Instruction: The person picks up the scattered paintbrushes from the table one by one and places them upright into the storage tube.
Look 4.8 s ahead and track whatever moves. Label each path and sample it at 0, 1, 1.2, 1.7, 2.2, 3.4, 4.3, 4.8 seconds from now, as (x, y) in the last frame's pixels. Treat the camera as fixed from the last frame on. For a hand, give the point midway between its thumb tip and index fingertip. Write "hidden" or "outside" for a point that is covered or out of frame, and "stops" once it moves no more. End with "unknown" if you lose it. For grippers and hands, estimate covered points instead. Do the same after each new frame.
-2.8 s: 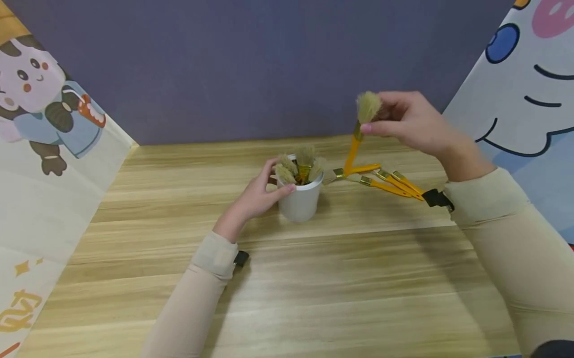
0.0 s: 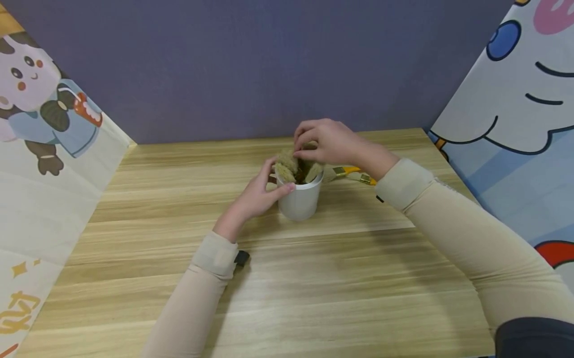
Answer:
orange-handled paintbrush: (370, 180) (370, 180) (370, 180) (370, 180) (370, 180) (383, 187) (365, 105) (325, 123)
right hand: (297, 157) (317, 134) (337, 127) (373, 140) (367, 173) (370, 180) (370, 99) (331, 111)

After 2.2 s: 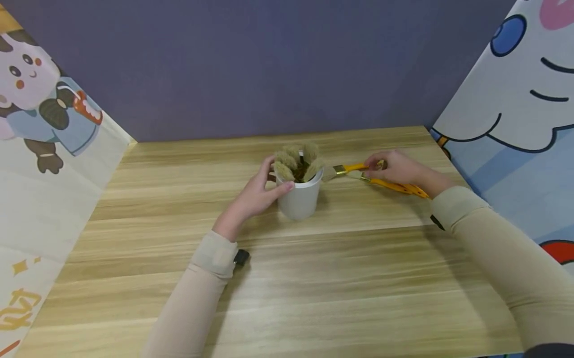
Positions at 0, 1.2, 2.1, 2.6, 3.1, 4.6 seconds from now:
orange-handled paintbrush: (381, 182) (383, 186) (361, 104) (317, 124) (308, 155) (296, 167)
right hand: (367, 171) (371, 179) (371, 97) (331, 109) (316, 137) (302, 153)

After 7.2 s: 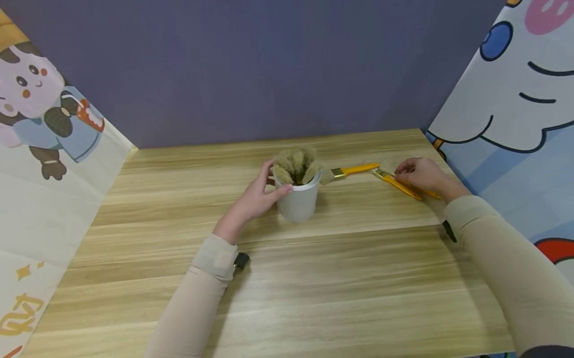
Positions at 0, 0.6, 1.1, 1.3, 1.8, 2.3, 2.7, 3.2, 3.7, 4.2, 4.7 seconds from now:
orange-handled paintbrush: (411, 183) (408, 174) (378, 109) (352, 100) (310, 144) (306, 161) (303, 171) hidden hidden hidden hidden
orange-handled paintbrush: (350, 171) (350, 171) (350, 171) (350, 171) (350, 171) (350, 171) (350, 171) (350, 171) (350, 171) (332, 174) (343, 156)
right hand: (400, 174) (403, 163) (385, 99) (363, 92) (315, 129) (302, 147) (303, 160) (322, 143) (335, 165) (331, 177) (338, 146)

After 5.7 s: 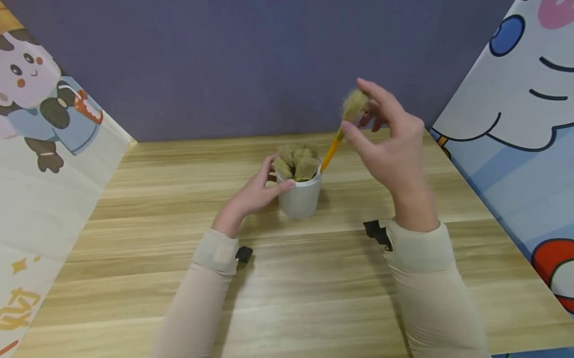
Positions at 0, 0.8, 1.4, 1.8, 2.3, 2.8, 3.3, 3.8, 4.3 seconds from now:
orange-handled paintbrush: (342, 131) (320, 141) (313, 156) (316, 158) (310, 163) (310, 162) (313, 161) hidden hidden
right hand: (355, 100) (324, 120) (315, 140) (320, 148) (312, 161) (313, 162) (321, 156) (319, 134) (367, 150)

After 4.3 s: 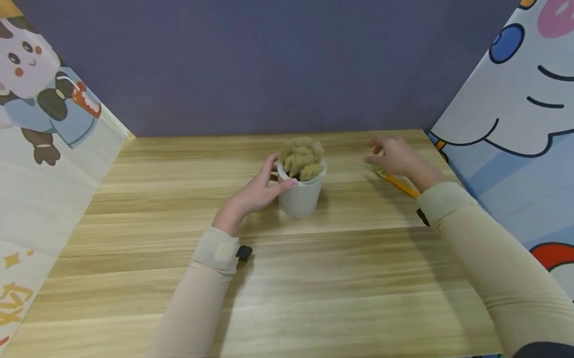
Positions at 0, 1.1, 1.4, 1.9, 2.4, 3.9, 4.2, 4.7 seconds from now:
orange-handled paintbrush: (394, 181) (383, 165) (377, 132) (358, 117) (343, 126) (336, 137) (319, 149) (312, 152)
right hand: (368, 151) (375, 144) (379, 115) (364, 101) (349, 113) (334, 125) (319, 134) (302, 135)

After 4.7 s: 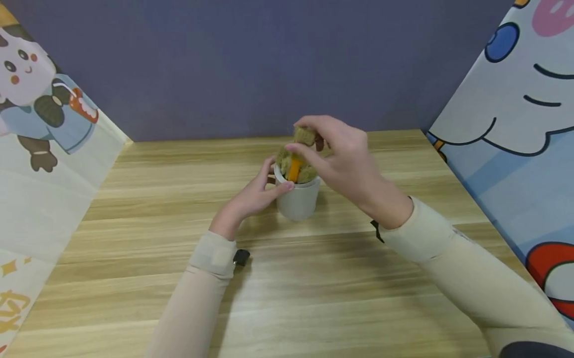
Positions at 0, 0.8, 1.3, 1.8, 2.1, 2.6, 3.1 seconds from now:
orange-handled paintbrush: (298, 158) (288, 169) (285, 172) (288, 167) (300, 172) (304, 166) (301, 170)
right hand: (295, 138) (282, 155) (279, 164) (292, 167) (307, 170) (309, 161) (302, 174)

